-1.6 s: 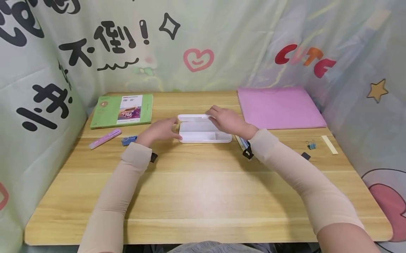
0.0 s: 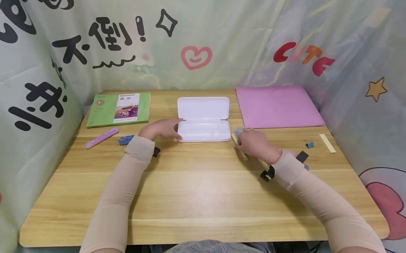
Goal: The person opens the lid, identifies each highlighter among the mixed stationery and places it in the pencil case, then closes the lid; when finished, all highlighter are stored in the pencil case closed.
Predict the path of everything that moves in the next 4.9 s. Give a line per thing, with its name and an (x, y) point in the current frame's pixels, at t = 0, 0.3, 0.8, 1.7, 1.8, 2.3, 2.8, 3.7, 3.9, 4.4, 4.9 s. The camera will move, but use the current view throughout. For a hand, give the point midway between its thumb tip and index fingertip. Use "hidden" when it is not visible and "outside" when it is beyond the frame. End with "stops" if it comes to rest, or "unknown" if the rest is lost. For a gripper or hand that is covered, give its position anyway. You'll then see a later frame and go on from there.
pale yellow highlighter: (239, 145) (238, 144) (224, 127) (205, 127) (204, 128) (203, 128) (203, 128) (203, 128) (203, 128) hidden hidden
gray-blue highlighter: (242, 140) (242, 140) (242, 140) (242, 140) (242, 140) (242, 140) (241, 142) (214, 125) (208, 126) (205, 127) (204, 128)
right hand: (243, 148) (243, 147) (233, 130) (211, 130) (212, 129) (244, 137) (246, 146) (223, 126) (215, 126) stops

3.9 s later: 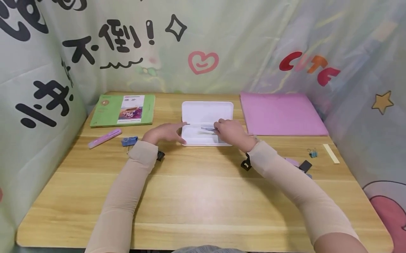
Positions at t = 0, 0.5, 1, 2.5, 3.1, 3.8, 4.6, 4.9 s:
blue highlighter: hidden hidden hidden (247, 146) (239, 134) (210, 127) stops
right hand: (220, 131) (216, 132) (218, 133) (252, 150) (244, 137) (215, 128) (219, 130) (229, 130)

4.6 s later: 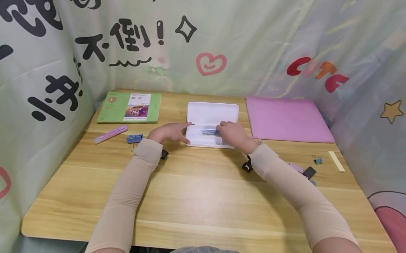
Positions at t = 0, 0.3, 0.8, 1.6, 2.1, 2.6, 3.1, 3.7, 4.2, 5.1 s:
pink highlighter: hidden hidden (261, 156) (257, 151) (241, 132) (215, 130) stops
light purple highlighter: hidden hidden hidden hidden hidden hidden hidden hidden (259, 150) (253, 141)
right hand: (224, 132) (234, 132) (261, 149) (258, 151) (243, 134) (216, 130) (217, 130) (240, 132) (264, 149) (259, 143)

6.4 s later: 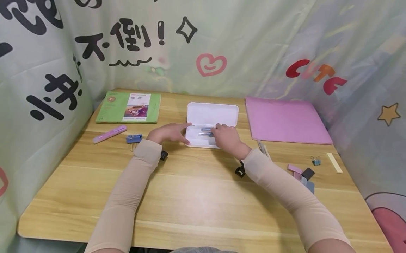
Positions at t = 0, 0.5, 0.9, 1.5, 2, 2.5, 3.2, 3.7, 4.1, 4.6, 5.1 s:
pale teal highlighter: (263, 152) (263, 152) (263, 152) (264, 155) (247, 141) (216, 129) (215, 129) (216, 130) (216, 130) (216, 130) hidden
yellow-orange highlighter: (267, 154) (267, 154) (267, 154) (267, 154) (267, 154) (267, 154) (267, 154) (267, 154) (267, 154) (269, 155) (238, 131)
right hand: (219, 133) (245, 137) (272, 152) (272, 156) (252, 141) (222, 130) (224, 131) (261, 137) (274, 149) (274, 155) (237, 133)

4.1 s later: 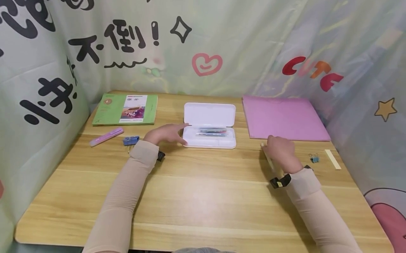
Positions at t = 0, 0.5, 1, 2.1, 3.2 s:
white plastic pencil case: (209, 128) (209, 128) (209, 128) (209, 128) (209, 137)
yellow-orange highlighter: (268, 157) (266, 154) (234, 130) (211, 128) hidden
right hand: (271, 148) (271, 153) (234, 132) (222, 111) (222, 126)

